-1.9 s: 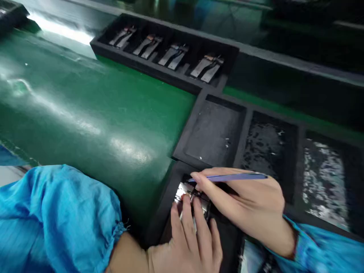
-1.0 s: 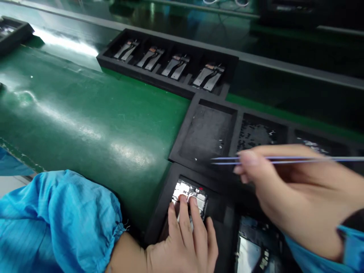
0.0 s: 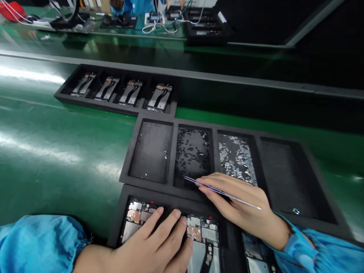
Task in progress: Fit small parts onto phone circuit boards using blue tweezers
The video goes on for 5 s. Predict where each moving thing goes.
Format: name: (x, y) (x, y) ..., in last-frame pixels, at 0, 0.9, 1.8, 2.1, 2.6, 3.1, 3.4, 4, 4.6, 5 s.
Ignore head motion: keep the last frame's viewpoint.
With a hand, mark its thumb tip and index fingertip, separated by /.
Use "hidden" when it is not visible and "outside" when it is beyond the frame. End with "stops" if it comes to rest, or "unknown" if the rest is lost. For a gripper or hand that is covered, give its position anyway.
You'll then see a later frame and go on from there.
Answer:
blue tweezers: (222, 193) (218, 190) (255, 200) (241, 216) (234, 222) (251, 194) (247, 193) (247, 193) (245, 192) (262, 187)
left hand: (185, 272)/(190, 239) (184, 266)/(190, 238) (188, 252)/(189, 235) (187, 227)/(188, 221) (184, 227)/(193, 219) (184, 227)/(193, 215) (180, 228)/(190, 216) (182, 228)/(191, 214) (184, 230)/(192, 214) (187, 230)/(191, 216)
right hand: (205, 187)/(196, 183) (201, 186)/(193, 182) (225, 197)/(220, 201) (221, 218)/(217, 223) (219, 222)/(210, 222) (233, 194)/(222, 203) (232, 193)/(220, 200) (232, 193)/(221, 201) (232, 193)/(221, 202) (238, 182)/(223, 188)

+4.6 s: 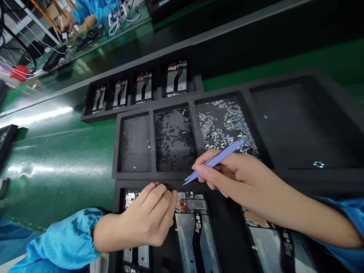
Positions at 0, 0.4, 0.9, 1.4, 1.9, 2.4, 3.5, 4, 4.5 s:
blue tweezers: (214, 162) (219, 152) (192, 142) (226, 122) (292, 177) (286, 180) (313, 170) (311, 167) (314, 167)
left hand: (171, 211)/(176, 195) (171, 209)/(174, 196) (171, 214)/(175, 199) (166, 213)/(175, 200) (267, 242)/(252, 200) (254, 235)/(246, 201) (249, 227)/(256, 199) (245, 225)/(247, 201) (246, 228)/(245, 203)
right hand: (196, 166)/(197, 177) (190, 153)/(191, 163) (177, 147)/(176, 152) (200, 135)/(195, 141) (283, 189)/(261, 193) (288, 196)/(265, 200) (307, 182)/(289, 195) (301, 175)/(295, 192) (302, 175)/(311, 193)

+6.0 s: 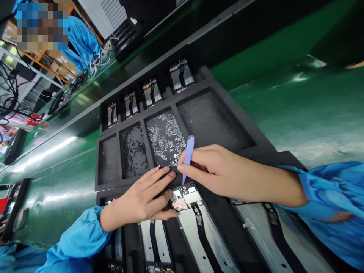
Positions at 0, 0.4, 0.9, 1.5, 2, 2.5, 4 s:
blue tweezers: (188, 159) (190, 153) (202, 133) (142, 139) (140, 137) (140, 118) (285, 116)
left hand: (177, 218)/(170, 194) (172, 219)/(172, 191) (171, 217)/(170, 194) (166, 217)/(169, 194) (162, 210)/(167, 194) (165, 218)/(166, 195) (226, 207)/(227, 183)
right hand: (178, 164)/(191, 176) (178, 160)/(186, 172) (184, 142)/(186, 152) (134, 145)/(138, 150) (132, 144)/(138, 148) (131, 128)/(141, 136) (270, 119)/(251, 136)

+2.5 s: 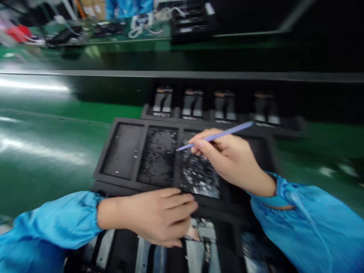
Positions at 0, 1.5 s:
blue tweezers: (214, 137) outside
left hand: (186, 251)/(187, 223) (247, 261)/(255, 238)
right hand: (196, 142)/(193, 152) outside/(313, 217)

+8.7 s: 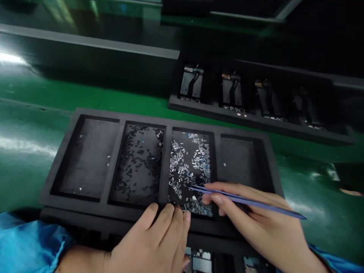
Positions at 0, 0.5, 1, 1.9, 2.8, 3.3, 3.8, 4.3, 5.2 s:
blue tweezers: (246, 202) (246, 207) (241, 221) outside outside outside (215, 266) (251, 251) (303, 262)
left hand: (190, 252)/(187, 216) (190, 251)/(187, 216) (189, 248)/(186, 215) outside outside unknown
right hand: (213, 193)/(207, 188) (212, 197)/(205, 192) (211, 203)/(203, 194) (257, 272)/outside outside outside unknown

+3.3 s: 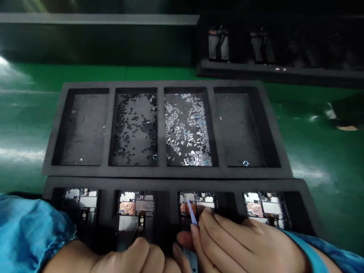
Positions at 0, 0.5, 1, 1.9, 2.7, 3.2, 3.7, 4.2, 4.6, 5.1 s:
blue tweezers: (194, 220) (216, 201) (247, 175) (296, 162) (358, 204) (330, 209) hidden outside (358, 191) outside

